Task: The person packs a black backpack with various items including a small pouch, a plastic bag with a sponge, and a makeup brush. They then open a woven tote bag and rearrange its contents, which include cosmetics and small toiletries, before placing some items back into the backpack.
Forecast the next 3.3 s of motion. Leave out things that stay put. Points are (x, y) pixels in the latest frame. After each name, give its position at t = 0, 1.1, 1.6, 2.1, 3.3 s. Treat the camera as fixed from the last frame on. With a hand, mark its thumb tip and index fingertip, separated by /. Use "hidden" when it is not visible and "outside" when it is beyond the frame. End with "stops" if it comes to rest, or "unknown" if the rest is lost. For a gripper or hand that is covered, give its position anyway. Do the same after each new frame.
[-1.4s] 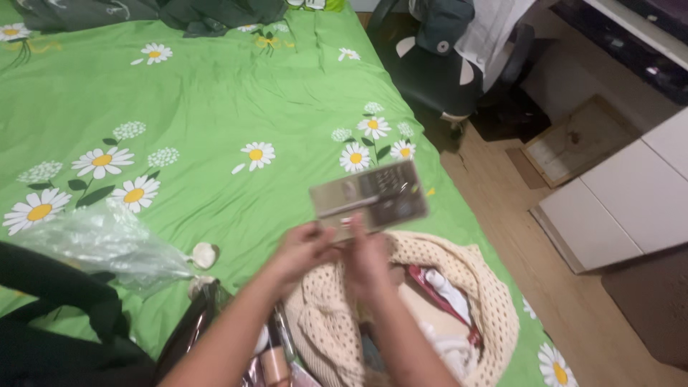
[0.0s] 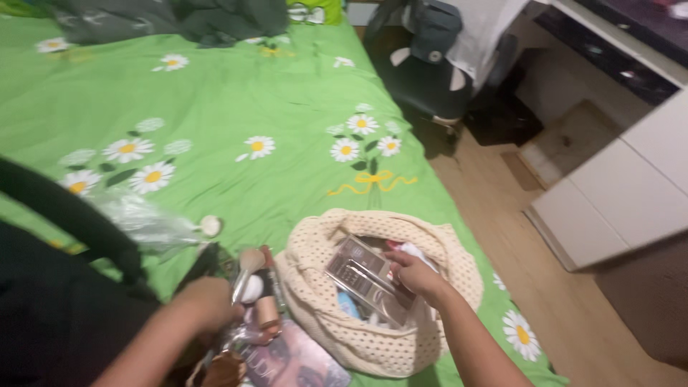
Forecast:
clear-lidded eyeshadow palette: (371, 281) (369, 277) (366, 265) stops
slim beige cosmetic tube: hidden hidden (364, 230) (213, 283) (240, 233)
dark patterned zip pouch: (204, 274) (214, 289) (210, 290) (207, 292) (208, 302)
cream woven tote bag: (378, 292) (387, 273) (363, 272) stops
left hand: (240, 316)/(229, 309) (358, 246)/(327, 214) (217, 248)/(221, 239) (223, 315)/(186, 285) (212, 294)/(204, 283)
right hand: (392, 267)/(383, 255) (366, 245)/(369, 230) (384, 227)/(382, 222) (225, 254)/(210, 252) (241, 199)/(250, 184)

